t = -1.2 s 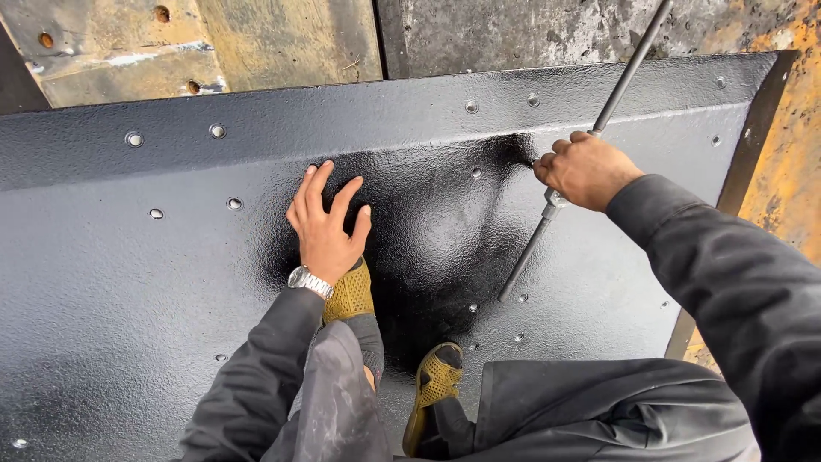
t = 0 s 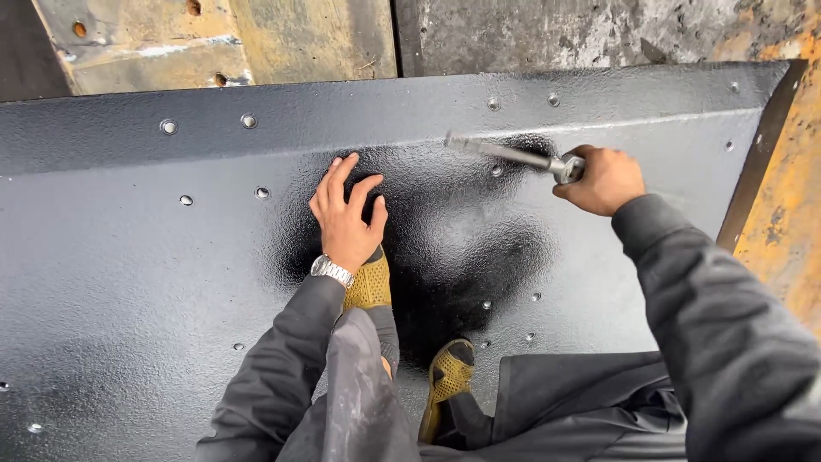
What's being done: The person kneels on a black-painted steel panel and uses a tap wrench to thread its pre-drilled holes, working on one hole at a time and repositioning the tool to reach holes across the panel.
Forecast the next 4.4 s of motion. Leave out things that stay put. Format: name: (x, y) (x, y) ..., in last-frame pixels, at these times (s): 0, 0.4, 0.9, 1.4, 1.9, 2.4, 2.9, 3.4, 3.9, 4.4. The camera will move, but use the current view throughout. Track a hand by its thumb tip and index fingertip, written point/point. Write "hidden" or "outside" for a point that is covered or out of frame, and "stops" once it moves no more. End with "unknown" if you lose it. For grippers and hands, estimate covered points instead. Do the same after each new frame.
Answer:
steel tap wrench with tap: (580, 168) (601, 173) (584, 178) (588, 167) (594, 106) (585, 182) (595, 169) (579, 181) (583, 168) (588, 174)
left hand: (381, 200)/(379, 179) (381, 202)/(380, 184) (387, 203)/(387, 183) (387, 204)/(387, 183) (385, 199)/(381, 184) (398, 198)/(392, 185) stops
right hand: (567, 187)/(573, 163) (651, 148)/(669, 133) (498, 243)/(502, 211) (646, 108)/(648, 129) (573, 24)/(545, 8) (542, 236)/(533, 266) (549, 75)/(565, 69) (504, 180)/(496, 206) (660, 122)/(701, 96) (614, 209)/(636, 203)

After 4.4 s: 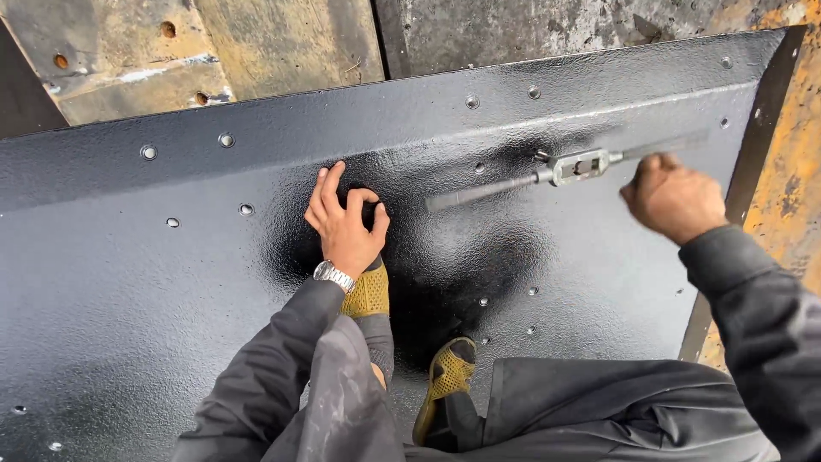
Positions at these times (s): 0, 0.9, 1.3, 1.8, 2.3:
steel tap wrench with tap: (580, 167) (585, 173) (577, 172) (584, 157) (584, 228)
right hand: (609, 201)/(632, 193) (599, 195)/(608, 195) (546, 217)/(534, 195) (565, 151)/(555, 154) (599, 239)/(556, 188)

